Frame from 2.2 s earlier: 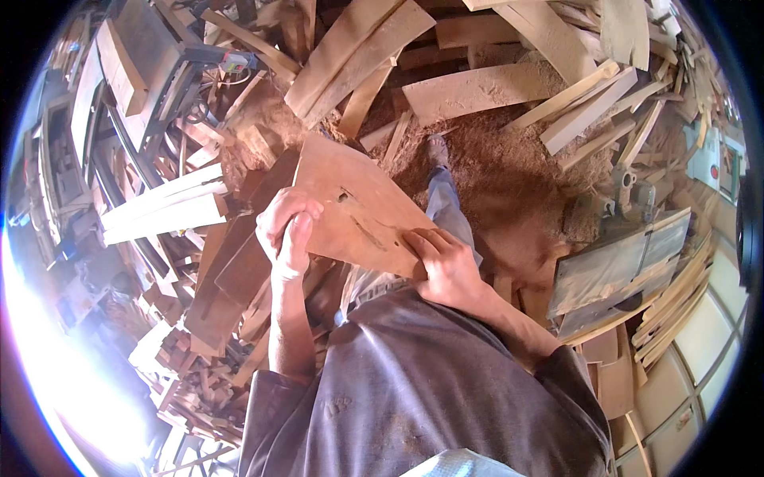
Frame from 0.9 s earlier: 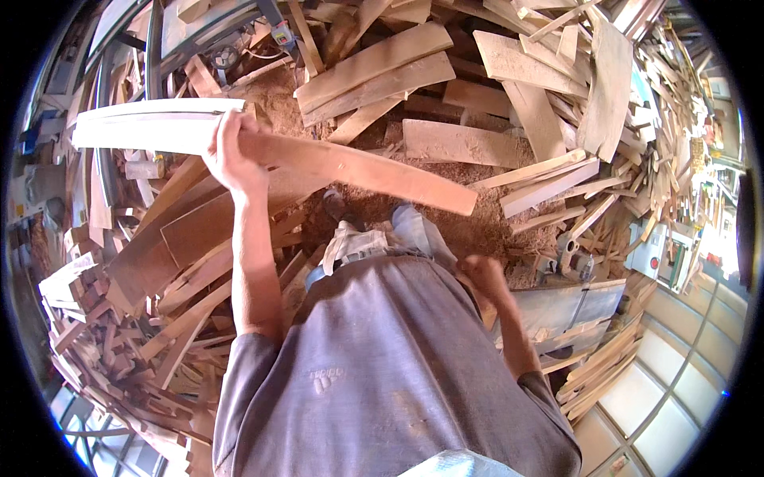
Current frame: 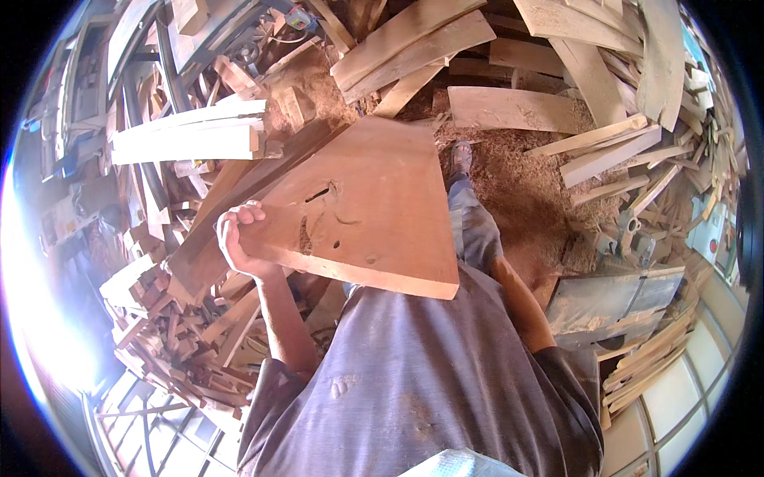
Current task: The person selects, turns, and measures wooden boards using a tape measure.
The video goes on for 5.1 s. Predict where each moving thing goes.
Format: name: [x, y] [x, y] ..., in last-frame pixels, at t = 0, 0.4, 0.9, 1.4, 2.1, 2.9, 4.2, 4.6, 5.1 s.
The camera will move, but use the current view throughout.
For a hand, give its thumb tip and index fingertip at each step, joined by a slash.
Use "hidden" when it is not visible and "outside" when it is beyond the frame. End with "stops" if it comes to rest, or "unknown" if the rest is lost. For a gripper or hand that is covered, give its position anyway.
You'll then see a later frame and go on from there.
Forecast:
wide reddish wooden board with knots: [364, 203] [369, 197] [412, 69] [426, 47] [410, 32] [417, 96] [395, 210] [399, 207] [379, 189]
yellow tape measure: hidden hidden hidden hidden hidden [522, 246] hidden [523, 225] [441, 231]
left hand: [228, 225]/[235, 210] [235, 208]/[247, 194] outside outside outside [287, 45]/[293, 39] [285, 258]/[288, 242] [293, 242]/[298, 225] [394, 249]/[374, 206]
right hand: [453, 224]/[451, 214] [463, 232]/[460, 224] [453, 217]/[451, 217] [479, 226]/[477, 224] [517, 257]/[517, 249] [533, 268]/[527, 263] [488, 243]/[489, 229] [519, 210]/[515, 205] [458, 279]/[411, 194]

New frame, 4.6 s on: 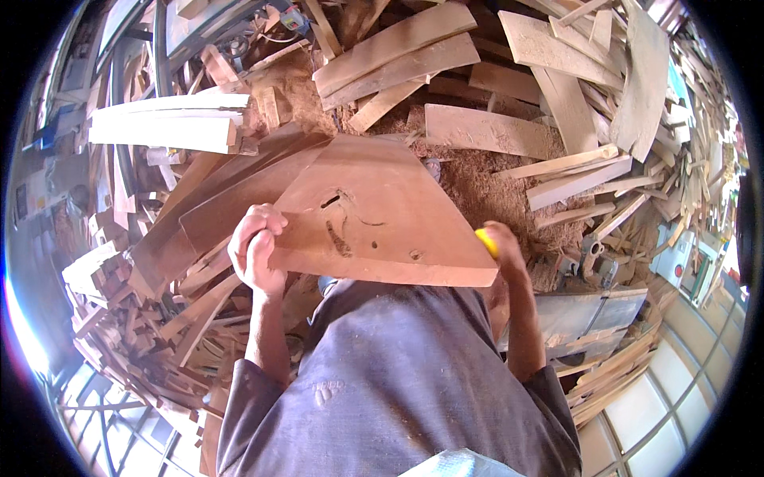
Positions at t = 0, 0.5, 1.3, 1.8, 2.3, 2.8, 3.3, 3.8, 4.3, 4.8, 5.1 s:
wide reddish wooden board with knots: [372, 212] [357, 191] [385, 192] [360, 178] [343, 209] [327, 241] [318, 260] [315, 253] stops
yellow tape measure: [487, 242] [415, 233] [492, 197] [579, 218] [489, 201] [391, 193] [346, 212] [253, 345] [228, 340] stops
left hand: [266, 238]/[272, 221] [367, 251]/[350, 207] [302, 172]/[292, 168] [230, 138]/[242, 98] [259, 212]/[211, 216] [265, 300]/[229, 295] [271, 309]/[237, 305] [237, 331]/[241, 293] [253, 358]/[246, 325] [258, 356]/[247, 327] [263, 352]/[248, 325]
right hand: [485, 227]/[481, 222] [429, 281]/[390, 196] [496, 227]/[474, 164] [567, 252]/[558, 226] [475, 180]/[476, 197] [380, 168]/[379, 190] [342, 184]/[339, 203] [240, 299]/[238, 304] [217, 296]/[236, 288] [212, 292]/[240, 282] [212, 300]/[239, 298]

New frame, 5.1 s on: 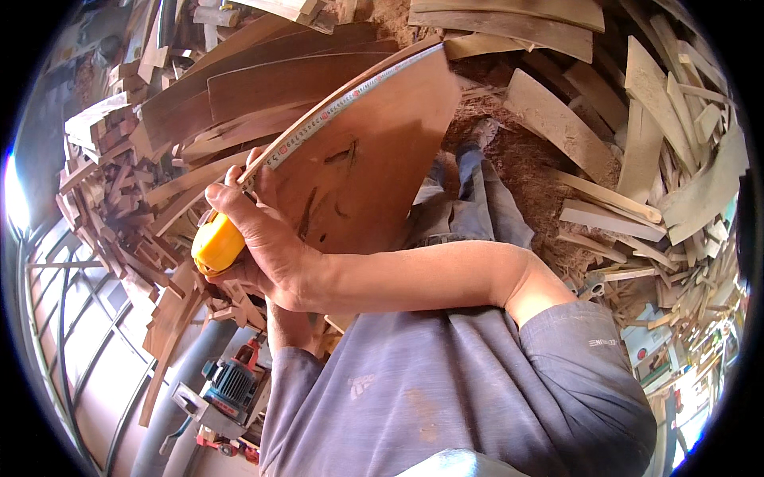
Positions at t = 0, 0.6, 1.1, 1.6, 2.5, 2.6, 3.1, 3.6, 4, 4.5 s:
wide reddish wooden board with knots: [362, 161] [363, 159] [362, 159] [354, 157] [377, 153] [375, 156] [377, 170] [370, 179] [395, 168] [391, 184]
yellow tape measure: [218, 242] [220, 246] [227, 240] [499, 190] [559, 245] [557, 235] [561, 223] [567, 225] [572, 215] [575, 218]
left hand: [258, 264]/[248, 222] [262, 229]/[238, 197] [269, 187]/[233, 164] [271, 146]/[227, 133] [286, 131]/[237, 117] [282, 142]/[237, 125] [294, 199]/[254, 180] [357, 233]/[309, 206] [417, 251]/[407, 244] [461, 260]/[453, 242]
right hand: [219, 189]/[249, 188] [216, 190]/[251, 172] [241, 171]/[239, 191] [503, 160]/[490, 173] [558, 235]/[546, 224] [551, 233]/[544, 219] [552, 215]/[550, 204] [556, 219]/[558, 209] [561, 206]/[564, 193] [569, 206]/[568, 199]

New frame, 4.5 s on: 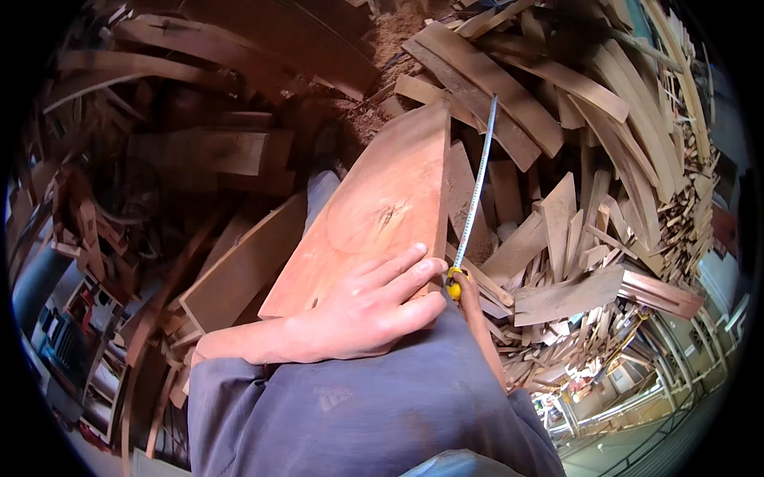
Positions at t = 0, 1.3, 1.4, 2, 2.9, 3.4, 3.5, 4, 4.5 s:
wide reddish wooden board with knots: [376, 212] [363, 225] [363, 224] [362, 216] [331, 139] [364, 133] [367, 133] [362, 123] [349, 129]
yellow tape measure: [455, 284] [478, 197] [478, 196] [462, 245] [425, 313] [399, 232] [391, 225] [366, 214] [379, 226]
left hand: [420, 312]/[426, 296] [435, 313]/[444, 299] [435, 314]/[445, 298] [423, 301]/[431, 282] [239, 76]/[229, 26] [340, 20]/outside [351, 16]/outside [343, 1]/outside [344, 0]/outside
right hand: [455, 273]/[453, 266] [447, 266]/[443, 262] [446, 266]/[443, 262] [453, 265]/[449, 260] [433, 294]/[422, 299] [416, 210]/[395, 218] [409, 204]/[388, 211] [401, 195]/[369, 193] [397, 205]/[377, 208]

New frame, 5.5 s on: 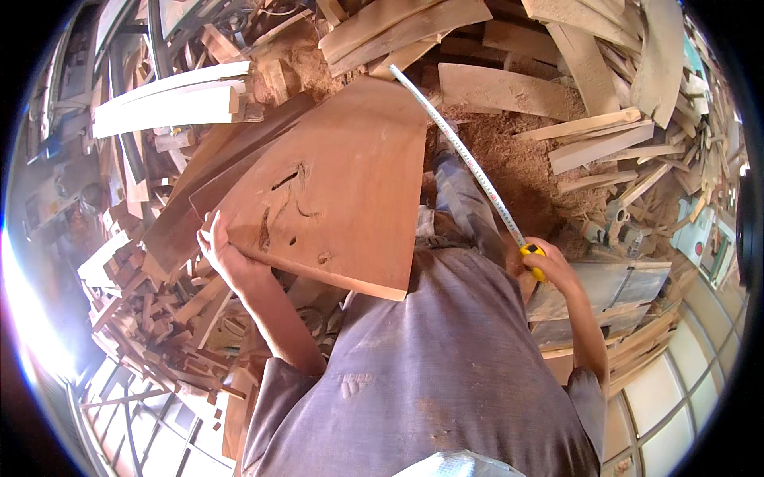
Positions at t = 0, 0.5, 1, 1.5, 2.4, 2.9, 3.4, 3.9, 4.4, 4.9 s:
wide reddish wooden board with knots: [334, 191] [355, 182] [365, 191] [380, 192] [382, 187] [378, 183] [383, 189] [385, 192] [385, 192] [379, 189]
yellow tape measure: [534, 260] [500, 171] [486, 167] [516, 278] [523, 280] [522, 266] [519, 299] [511, 304] [543, 270] [548, 268]
left hand: [220, 211]/[212, 212] [222, 211]/[227, 205] [273, 237]/[280, 219] [281, 243]/[289, 222] [285, 241]/[289, 226] [284, 246]/[279, 232] [288, 239]/[281, 225] [283, 240]/[286, 225] [285, 242]/[283, 229] [277, 240]/[285, 223]
right hand: [527, 259]/[524, 242] [483, 153]/[490, 169] [468, 145]/[477, 161] [510, 254]/[505, 280] [520, 262]/[508, 280] [526, 239]/[505, 254] [528, 272]/[506, 297] [512, 290]/[496, 305] [542, 261]/[529, 256] [540, 265]/[539, 246]

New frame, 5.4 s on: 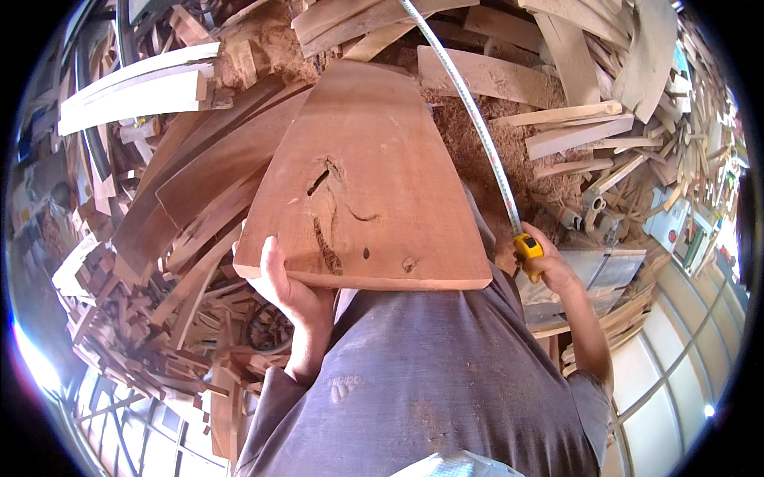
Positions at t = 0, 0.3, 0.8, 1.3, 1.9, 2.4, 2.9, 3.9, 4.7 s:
wide reddish wooden board with knots: [364, 181] [364, 182] [363, 182] [362, 179] [366, 180] [370, 175] [369, 175] [364, 181] [383, 165]
yellow tape measure: [529, 252] [533, 240] [576, 234] [563, 220] [602, 175] [598, 172] [604, 175] [602, 182] [516, 208]
left hand: [265, 244]/[262, 221] [265, 246]/[261, 223] [262, 246]/[260, 227] [256, 243]/[259, 224] [258, 243]/[257, 221] [254, 244]/[262, 221] [256, 242]/[255, 221] [265, 242]/[259, 222] [314, 246]/[313, 221]
right hand: [529, 264]/[522, 224] [533, 260]/[526, 217] [579, 249]/[568, 211] [568, 237]/[556, 198] [612, 190]/[591, 159] [610, 185]/[587, 155] [616, 187]/[594, 159] [611, 197]/[591, 165] [518, 200]/[518, 177]

